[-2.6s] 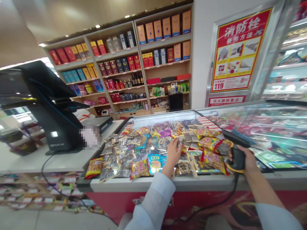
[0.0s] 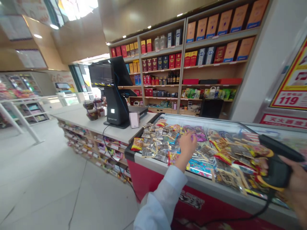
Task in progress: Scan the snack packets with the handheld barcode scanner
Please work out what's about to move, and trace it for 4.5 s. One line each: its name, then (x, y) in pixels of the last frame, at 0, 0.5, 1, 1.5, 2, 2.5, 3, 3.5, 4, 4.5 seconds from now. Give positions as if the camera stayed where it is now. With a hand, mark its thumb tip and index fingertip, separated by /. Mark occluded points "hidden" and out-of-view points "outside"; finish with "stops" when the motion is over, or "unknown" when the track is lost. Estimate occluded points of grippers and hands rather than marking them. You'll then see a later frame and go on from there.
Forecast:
black and yellow barcode scanner: (279, 163) (197, 149) (186, 147) stops
left hand: (194, 136)/(195, 133) (162, 137)/(163, 134) (165, 143)/(162, 139) (167, 146)/(162, 142) (164, 141)/(164, 135) (159, 138)/(159, 134) (160, 137)/(159, 135) (159, 138)/(159, 134) (157, 136)/(156, 135) (157, 136)/(156, 134)
right hand: (274, 154)/(268, 156) (195, 143)/(194, 146) (184, 142)/(183, 147) (184, 143)/(182, 148) (184, 142)/(184, 150) (184, 142)/(181, 147) stops

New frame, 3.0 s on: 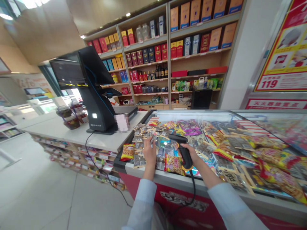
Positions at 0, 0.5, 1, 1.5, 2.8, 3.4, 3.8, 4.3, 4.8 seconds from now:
black and yellow barcode scanner: (183, 149) (184, 149) (183, 150) (183, 149) hidden (266, 161) (264, 156) (262, 155) (233, 144)
clear packet of dark snack: (152, 141) (149, 142) (148, 143) (148, 142) (214, 148) (218, 151) (218, 147) (216, 147) hidden
left hand: (153, 141)/(152, 138) (152, 141)/(151, 137) (149, 140)/(148, 138) (149, 140)/(148, 138) (218, 151)/(211, 140) (226, 152)/(214, 142) (226, 149)/(215, 140) (224, 148)/(215, 140) (179, 132)/(175, 127)

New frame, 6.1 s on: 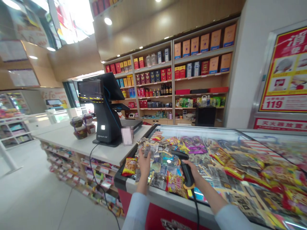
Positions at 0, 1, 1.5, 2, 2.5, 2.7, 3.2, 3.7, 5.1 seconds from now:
black and yellow barcode scanner: (185, 167) (184, 169) (184, 169) (203, 161) (293, 178) outside (293, 184) (296, 186) (201, 159)
clear packet of dark snack: (145, 151) (147, 151) (149, 150) (155, 142) (209, 160) (211, 164) (222, 169) (225, 173) hidden
left hand: (149, 151)/(144, 146) (149, 154)/(147, 146) (150, 154)/(148, 146) (159, 147)/(156, 139) (214, 165)/(209, 154) (221, 172)/(216, 161) (234, 178)/(228, 164) (238, 179)/(225, 163) (163, 148)/(163, 143)
right hand: (182, 160)/(182, 169) (180, 162)/(179, 168) (180, 162)/(179, 169) (200, 153)/(198, 159) (288, 168)/(272, 169) (302, 178)/(285, 178) (289, 173)/(277, 173) (289, 174)/(278, 174) (198, 151)/(196, 156)

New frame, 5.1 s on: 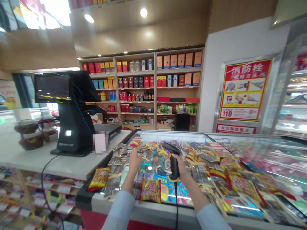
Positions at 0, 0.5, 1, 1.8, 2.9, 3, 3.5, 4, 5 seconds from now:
black and yellow barcode scanner: (174, 161) (164, 164) (164, 165) (166, 163) (230, 176) (234, 181) (234, 184) (239, 187) (165, 164)
clear packet of dark snack: (139, 152) (142, 156) (145, 153) (142, 148) (193, 175) (196, 176) (196, 181) (196, 183) hidden
left hand: (140, 154)/(140, 148) (146, 156)/(142, 152) (145, 154)/(146, 152) (141, 150)/(142, 150) (193, 178)/(194, 173) (197, 181)/(197, 171) (201, 184)/(204, 179) (199, 184)/(204, 178) (134, 156)/(127, 157)
right hand: (172, 154)/(169, 159) (162, 158)/(160, 164) (163, 158)/(160, 164) (165, 156)/(162, 161) (229, 169)/(221, 168) (234, 173)/(225, 171) (233, 177)/(228, 177) (238, 179)/(232, 179) (163, 157)/(161, 162)

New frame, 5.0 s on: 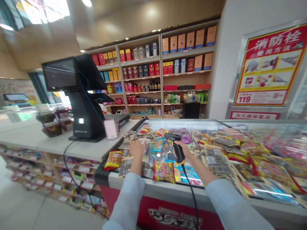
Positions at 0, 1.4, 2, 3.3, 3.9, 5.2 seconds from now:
black and yellow barcode scanner: (177, 148) (176, 151) (196, 137) hidden (257, 155) (175, 146)
clear packet of dark snack: (137, 146) (143, 137) (161, 133) (199, 151) hidden hidden
left hand: (143, 141)/(137, 142) (146, 142)/(144, 132) (166, 136)/(162, 127) (203, 149)/(203, 144) (191, 137)/(188, 130) (132, 141)/(128, 137)
right hand: (174, 141)/(173, 145) (173, 146)/(171, 151) (193, 131)/(190, 135) unknown

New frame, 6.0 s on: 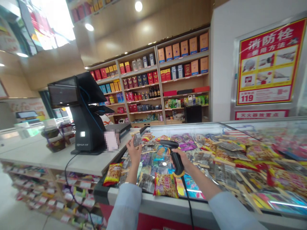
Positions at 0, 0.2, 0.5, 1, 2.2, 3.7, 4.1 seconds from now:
black and yellow barcode scanner: (175, 156) (173, 158) (173, 158) (173, 158) (266, 165) (268, 173) (191, 156)
clear packet of dark snack: (137, 140) (137, 140) (137, 140) (137, 140) (208, 165) hidden hidden
left hand: (140, 144)/(134, 137) (140, 145)/(134, 136) (140, 146)/(136, 136) (141, 147)/(136, 136) (215, 173)/(208, 159) (163, 149)/(155, 141) (136, 152)/(133, 146)
right hand: (172, 149)/(171, 158) (170, 151)/(168, 157) (170, 152)/(168, 158) (170, 153)/(169, 158) (262, 156)/(247, 157) (267, 166)/(252, 164) (190, 150)/(187, 158)

